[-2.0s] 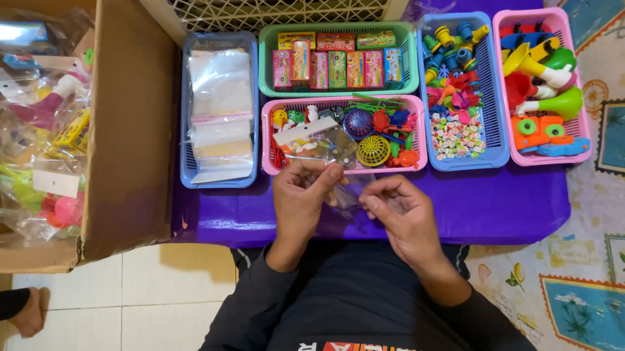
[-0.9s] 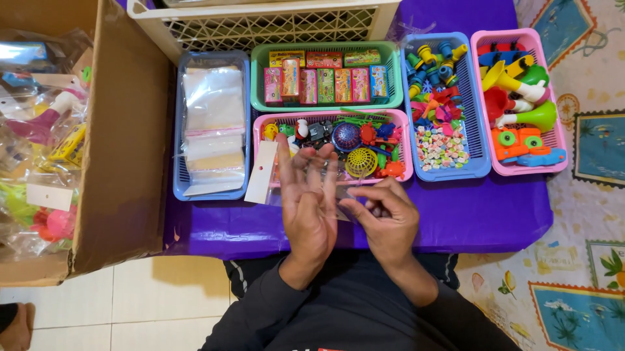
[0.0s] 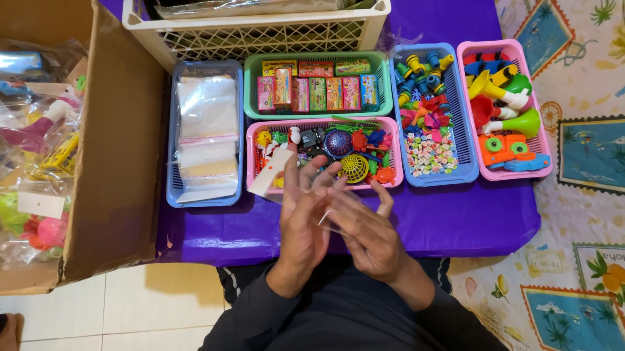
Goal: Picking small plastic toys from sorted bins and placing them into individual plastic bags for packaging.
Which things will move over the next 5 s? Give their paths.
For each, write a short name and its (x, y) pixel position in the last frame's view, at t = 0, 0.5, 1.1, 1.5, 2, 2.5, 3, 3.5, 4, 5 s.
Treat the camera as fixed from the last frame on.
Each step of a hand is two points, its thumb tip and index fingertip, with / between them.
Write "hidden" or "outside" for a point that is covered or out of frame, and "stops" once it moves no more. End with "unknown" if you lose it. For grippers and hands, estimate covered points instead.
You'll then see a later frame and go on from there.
clear plastic bag with white header: (305, 190) (316, 190) (324, 207) (320, 203) (319, 199) (316, 206) (313, 204) (307, 209) (318, 219) (335, 221)
left hand: (325, 193)/(296, 149) (336, 189)/(310, 155) (337, 198)/(317, 151) (343, 197)/(328, 165) (356, 203)/(344, 191) (329, 196)/(324, 176) (328, 191)/(341, 201) (310, 181)/(317, 180) (300, 237)/(267, 180) (290, 216)/(286, 204)
right hand: (341, 230)/(325, 214) (330, 227)/(315, 202) (337, 235)/(316, 215) (332, 237)/(318, 221) (330, 242)/(320, 200) (328, 244)/(311, 217) (326, 234)/(309, 208) (333, 242)/(316, 230) (368, 243)/(351, 240) (380, 227)/(374, 231)

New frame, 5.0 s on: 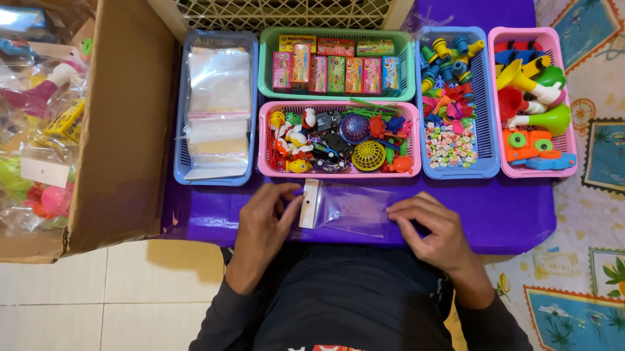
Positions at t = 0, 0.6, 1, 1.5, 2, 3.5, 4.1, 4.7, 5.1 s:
small red fish toy: hidden hidden (306, 155) (321, 143) (349, 184) (420, 199) stops
small white and yellow toy figure: (298, 166) (298, 166) (298, 166) (298, 166) (298, 166) (298, 166) (290, 165) (434, 163) (445, 198)
left hand: (301, 200)/(298, 187) (285, 184)/(286, 179) (280, 186)/(282, 181) (289, 179)/(290, 169) (344, 188)/(345, 166) (301, 171)/(306, 161) (246, 162)/(249, 151) (294, 162)/(296, 153) (307, 173)/(301, 166)
right hand: (394, 216)/(388, 220) (346, 180)/(340, 174) (308, 164)/(294, 151) (318, 154)/(312, 134) (359, 186)/(354, 171) (421, 193)/(430, 181) (294, 164)/(283, 162) (432, 168)/(434, 146) (445, 202)/(446, 191)

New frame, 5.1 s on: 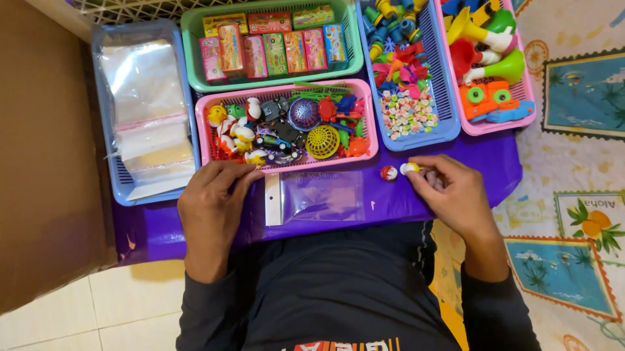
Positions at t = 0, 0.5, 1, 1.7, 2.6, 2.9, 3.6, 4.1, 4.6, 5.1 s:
thin red plastic stick toy: hidden hidden (178, 167) (185, 116) (394, 186) (376, 197) (318, 205) (323, 197) (323, 198) (334, 200)
left hand: (258, 170)/(250, 164) (244, 172)/(240, 164) (171, 178)/(166, 176) (181, 172)/(176, 164) (369, 194)/(377, 184) (364, 198)/(367, 192) (319, 193)/(319, 189) (314, 190)/(314, 188) (346, 206)/(338, 177) (334, 194)/(330, 188)
right hand: (409, 173)/(409, 162) (391, 168)/(385, 152) (205, 158)/(202, 159) (204, 110)/(200, 107) (405, 188)/(405, 181) (384, 197)/(380, 189) (339, 198)/(341, 190) (356, 180)/(355, 183) (366, 173)/(364, 174) (364, 180)/(363, 180)

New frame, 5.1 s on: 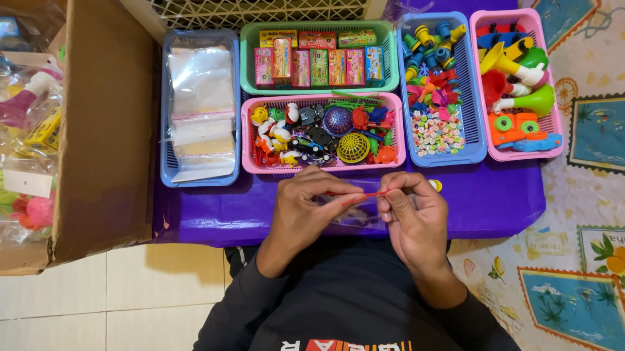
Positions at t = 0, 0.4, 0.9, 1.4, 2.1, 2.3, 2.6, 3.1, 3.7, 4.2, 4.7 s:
clear plastic bag with white header: (353, 214) (353, 214) (358, 202) (350, 203) (350, 205) (363, 203) (349, 189) stops
small red fish toy: (414, 187) (414, 187) (414, 187) (414, 187) (414, 187) (414, 192) (399, 213) (368, 215) (361, 209) (361, 207) (359, 203)
thin red plastic stick toy: (369, 196) (371, 190) (411, 202) (388, 213) (367, 211) (367, 211) hidden hidden hidden hidden hidden
left hand: (363, 196)/(361, 190) (352, 192)/(349, 188) (347, 199)/(345, 184) (327, 209)/(319, 186) (332, 212)/(326, 192) (358, 213)/(359, 194) (389, 219)/(400, 197) (365, 231)/(360, 200) (364, 221)/(355, 202) (364, 217)/(352, 200) (363, 214)/(349, 196)
right hand: (391, 189)/(389, 189) (400, 185)/(398, 183) (431, 210)/(432, 206) (410, 219)/(407, 217) (423, 201)/(424, 192) (410, 196)/(412, 178) (392, 225)/(406, 203) (366, 225)/(386, 213) (369, 215)/(374, 212) (369, 209)/(375, 205) (366, 209)/(375, 200)

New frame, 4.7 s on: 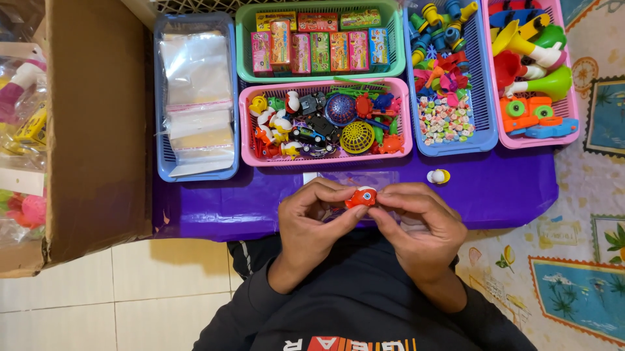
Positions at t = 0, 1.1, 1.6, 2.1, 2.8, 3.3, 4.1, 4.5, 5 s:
left hand: (367, 209)/(352, 190) (371, 209)/(365, 187) (370, 209)/(362, 187) (362, 203)/(356, 180) (359, 196)/(378, 166) (359, 210)/(384, 168) (364, 199)/(364, 160) (364, 202)/(370, 178) (360, 202)/(368, 179)
right hand: (370, 204)/(379, 195) (377, 199)/(383, 198) (371, 203)/(378, 203) (364, 207)/(366, 202) (379, 205)/(384, 184) (378, 209)/(383, 203) (366, 204)/(382, 191) (374, 202)/(379, 192) (375, 200)/(370, 198)

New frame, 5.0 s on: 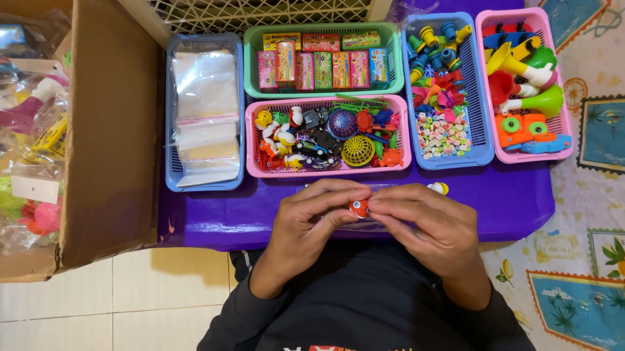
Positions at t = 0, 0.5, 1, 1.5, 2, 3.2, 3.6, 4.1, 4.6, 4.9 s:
clear plastic bag with white header: (356, 224) (356, 224) (356, 224) (356, 224) (356, 224) (356, 224) (356, 224) (356, 224) (375, 204) (364, 203)
small red fish toy: (358, 208) (360, 208) (364, 211) (362, 211) (362, 213) (352, 204) (364, 211) (393, 215) (407, 208) (390, 208)
left hand: (360, 211)/(367, 190) (361, 213)/(366, 190) (364, 217)/(369, 192) (365, 218)/(367, 192) (364, 220)/(367, 194) (355, 214)/(356, 189) (370, 225)/(356, 197) (393, 217)/(391, 207) (371, 224)/(368, 189) (356, 230)/(352, 191)
right hand: (374, 209)/(370, 208) (370, 208)/(371, 208) (374, 204)/(378, 203) (370, 205)/(373, 205) (369, 208)/(373, 209) (366, 214)/(361, 205) (371, 239)/(373, 195) (395, 227)/(399, 209) (410, 213)/(411, 206) (392, 212)/(393, 204)

